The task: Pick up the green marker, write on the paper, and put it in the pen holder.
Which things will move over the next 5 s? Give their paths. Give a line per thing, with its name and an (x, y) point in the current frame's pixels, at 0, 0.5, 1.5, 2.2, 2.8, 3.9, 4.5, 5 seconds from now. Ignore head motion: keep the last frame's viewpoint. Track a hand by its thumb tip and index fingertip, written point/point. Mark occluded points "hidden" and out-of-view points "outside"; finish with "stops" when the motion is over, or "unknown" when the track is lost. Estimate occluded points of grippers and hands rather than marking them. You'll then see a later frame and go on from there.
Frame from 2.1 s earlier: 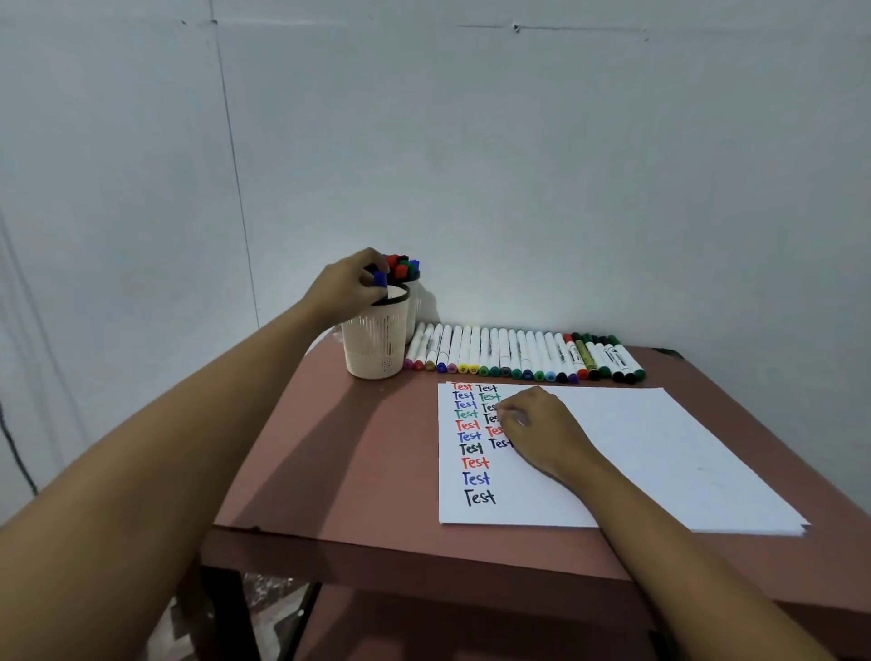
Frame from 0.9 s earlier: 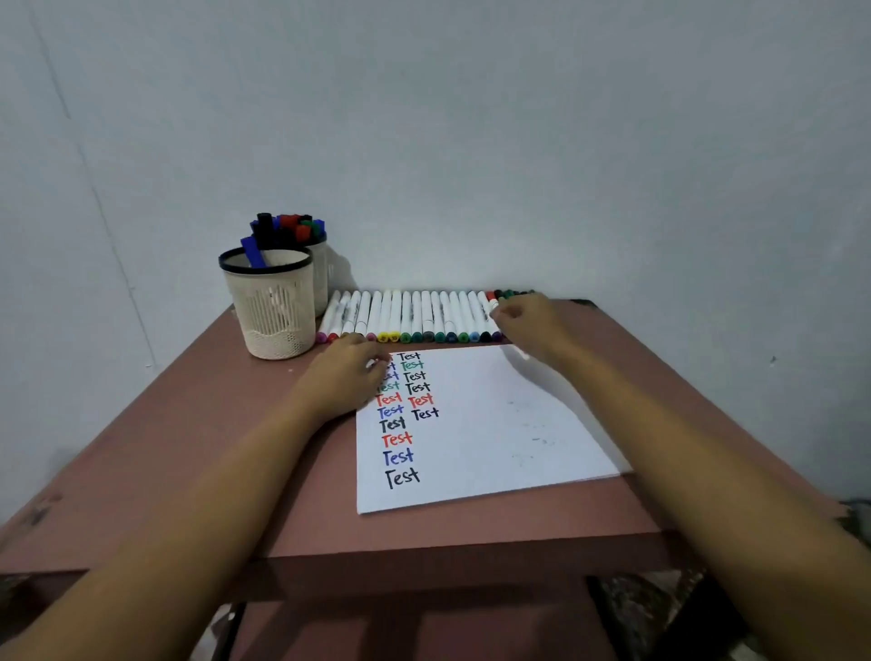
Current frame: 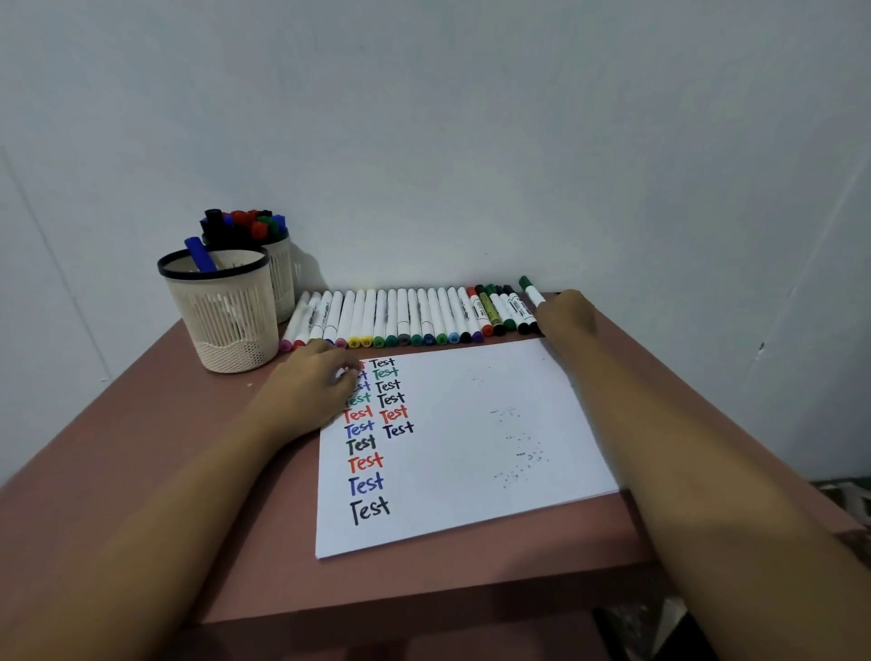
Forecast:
white marker with green cap: (533, 293) (417, 336) (407, 352) (448, 338) (452, 366) (424, 378) (431, 377) (435, 376)
left hand: (355, 365)/(363, 357) (377, 368)/(370, 314) (395, 369)/(392, 365) (368, 345)/(351, 304) (292, 351)/(318, 348) stops
right hand: (549, 308)/(548, 314) (458, 330)/(451, 336) (424, 321)/(416, 351) (468, 302)/(455, 315) (413, 381)/(422, 382) (387, 402)/(408, 407) (392, 400)/(411, 405) (397, 391)/(419, 400)

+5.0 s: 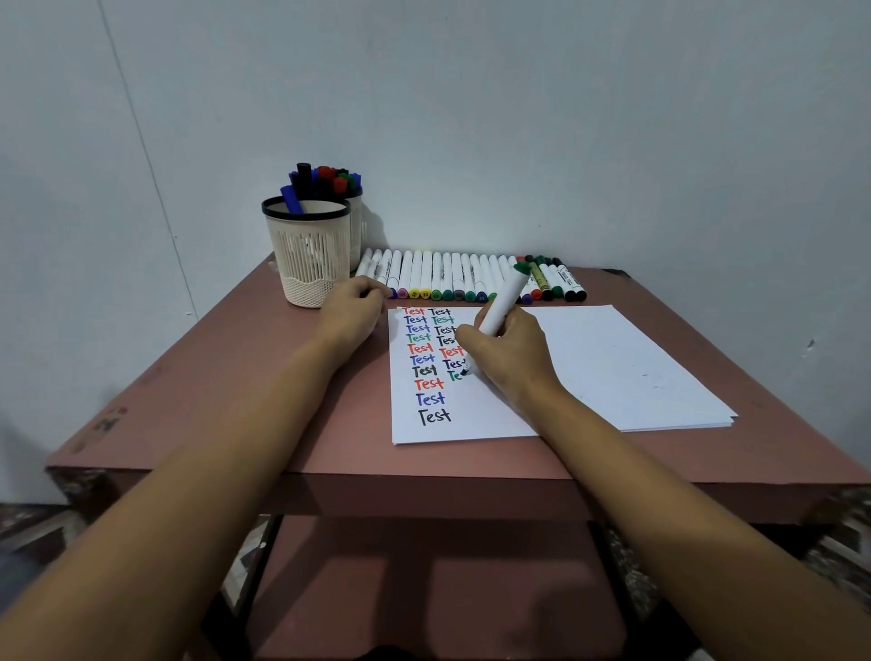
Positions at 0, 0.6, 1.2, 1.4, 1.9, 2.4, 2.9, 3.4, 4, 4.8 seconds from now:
white marker with green cap: (499, 311) (504, 308) (519, 302) (529, 294) (521, 292) (509, 292) (499, 284) (493, 283) (372, 199) (320, 202)
left hand: (370, 292)/(392, 293) (370, 296)/(392, 295) (373, 292)/(387, 291) (380, 279)/(398, 269) (440, 312)/(447, 262) (453, 309)/(459, 279) (451, 300)/(450, 311) (446, 288)/(447, 294) (364, 171)/(361, 160) (308, 186)/(311, 177)
right hand: (459, 329)/(479, 337) (468, 328)/(485, 337) (480, 318)/(494, 326) (491, 304)/(501, 306) (488, 287)/(487, 290) (481, 281)/(478, 296) (473, 279)/(469, 291) (470, 281)/(467, 279) (469, 330)/(472, 319) (471, 328)/(470, 318)

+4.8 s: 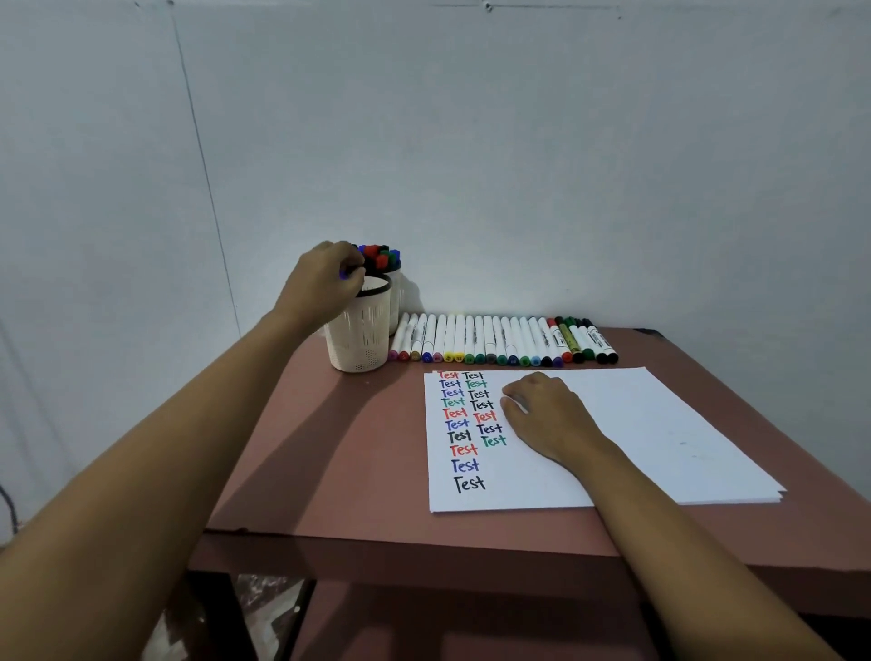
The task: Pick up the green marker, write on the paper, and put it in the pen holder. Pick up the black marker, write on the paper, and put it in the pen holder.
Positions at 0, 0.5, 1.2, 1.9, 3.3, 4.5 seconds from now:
white marker with green cap: (365, 282) (339, 283) stops
white marker with black cap: (600, 341) (600, 341) (600, 341) (596, 318) (518, 358) (526, 398)
left hand: (356, 269)/(359, 260) (461, 376)/(461, 367) (456, 374)/(459, 366) (455, 371)/(459, 366) (489, 373)/(483, 353) (438, 364)/(426, 358)
right hand: (504, 394)/(503, 383) (508, 394)/(506, 387) (617, 355)/(611, 358) (620, 327)/(619, 336) (516, 342)/(509, 360) (487, 417)/(501, 418)

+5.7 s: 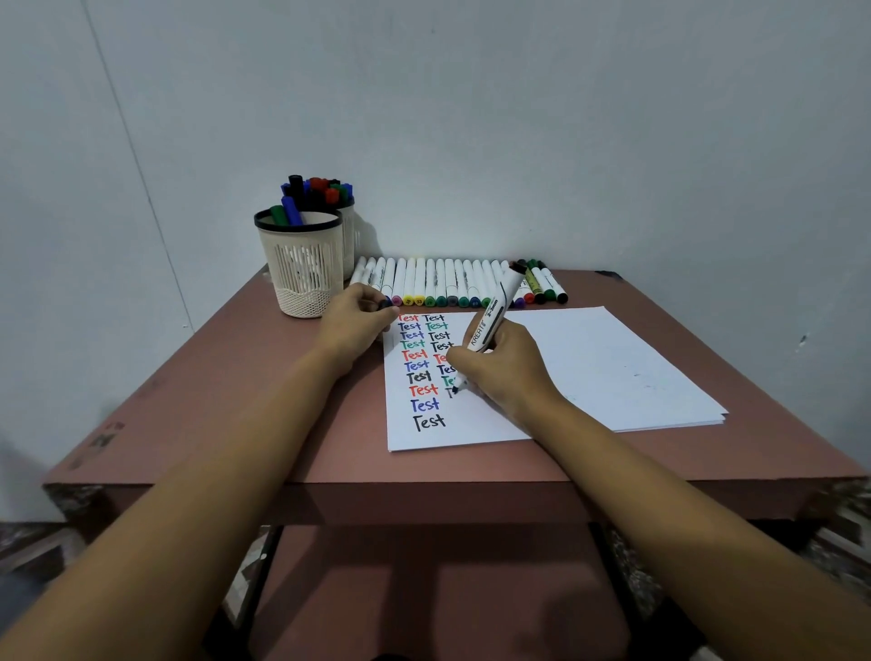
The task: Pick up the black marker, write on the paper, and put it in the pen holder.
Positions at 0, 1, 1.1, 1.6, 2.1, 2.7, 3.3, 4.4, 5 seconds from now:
white marker with black cap: (489, 324) (504, 314) (500, 315) (495, 314) (543, 294) (540, 294) (526, 295) (387, 245) (304, 200)
left hand: (396, 306)/(386, 301) (397, 308)/(386, 302) (397, 308)/(386, 302) (395, 301)/(394, 301) (412, 291)/(425, 276) (459, 328)/(466, 317) (463, 307)/(469, 321) (362, 220)/(357, 206) (305, 189)/(299, 169)
right hand: (450, 352)/(464, 356) (463, 336)/(483, 346) (462, 337)/(474, 346) (461, 339)/(478, 350) (484, 284)/(496, 301) (508, 265)/(502, 300) (495, 281)/(500, 321) (469, 331)/(472, 337) (468, 330)/(472, 328)

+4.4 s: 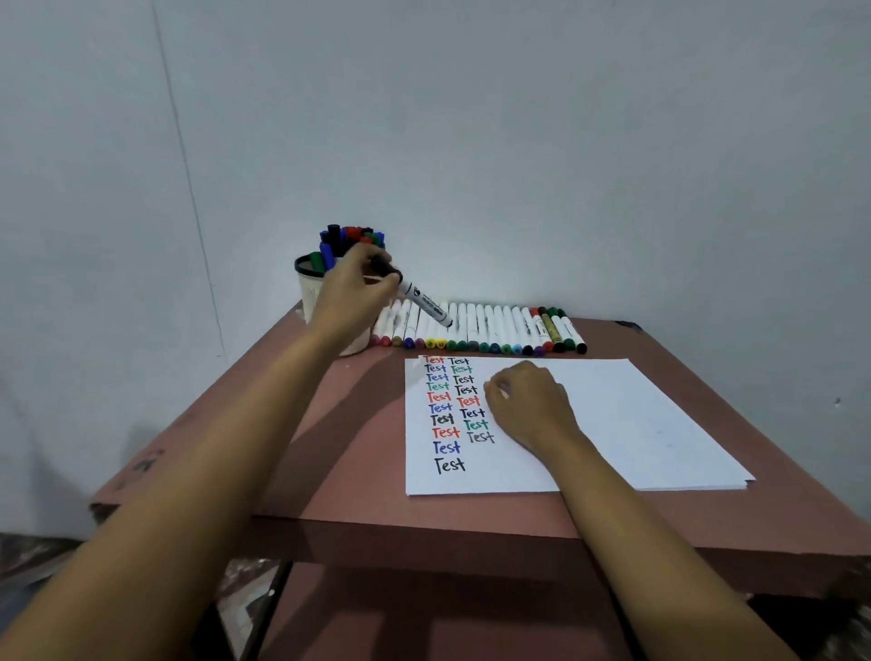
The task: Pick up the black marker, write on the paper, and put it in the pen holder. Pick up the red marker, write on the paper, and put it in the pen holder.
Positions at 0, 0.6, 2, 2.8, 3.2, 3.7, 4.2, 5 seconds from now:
white marker with black cap: (415, 294) (341, 251) (342, 264) stops
white marker with black cap: (559, 327) (559, 327) (559, 327) (544, 304) (489, 348) (498, 335) (536, 340) (516, 378)
left hand: (393, 270)/(390, 258) (343, 240)/(338, 222) (427, 353)/(427, 352) (425, 342)/(427, 324) (456, 357)/(455, 352) (469, 352)/(465, 340) (409, 330)/(420, 326) (408, 341)/(413, 339)
right hand: (488, 377)/(491, 382) (488, 377)/(491, 374) (596, 336)/(591, 335) (580, 304)/(574, 313) (524, 323)/(518, 344) (483, 330)/(479, 346) (515, 332)/(514, 333) (473, 406)/(488, 412)

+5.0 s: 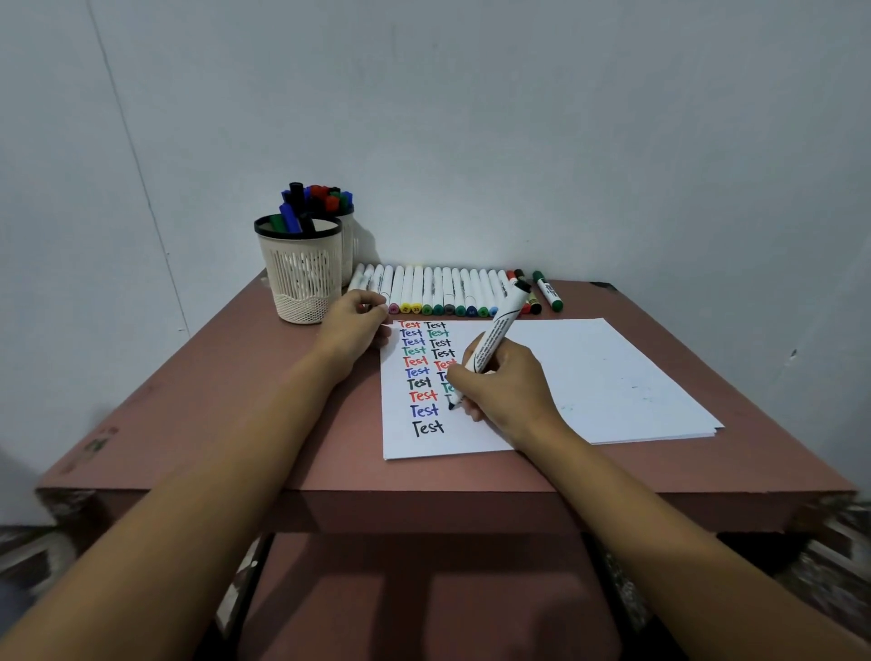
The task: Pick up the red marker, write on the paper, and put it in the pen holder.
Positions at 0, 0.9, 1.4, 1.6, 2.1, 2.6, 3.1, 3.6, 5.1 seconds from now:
white marker with black cap: (494, 337) (500, 332) (490, 335) (501, 329) (493, 333) (498, 331) (503, 329) (546, 309) (495, 294)
left hand: (381, 306)/(387, 303) (383, 307)/(389, 306) (384, 307)/(390, 306) (384, 308)/(390, 306) (384, 309)/(390, 307) (383, 309)/(389, 306) (382, 305)/(390, 305) (400, 292)/(413, 280) (449, 310)/(454, 324)
right hand: (451, 368)/(466, 373) (456, 360)/(475, 372) (453, 367)/(468, 371) (461, 357)/(480, 369) (459, 360)/(480, 370) (467, 359)/(489, 372) (470, 356)/(492, 373) (483, 305)/(495, 324) (463, 294)/(459, 306)

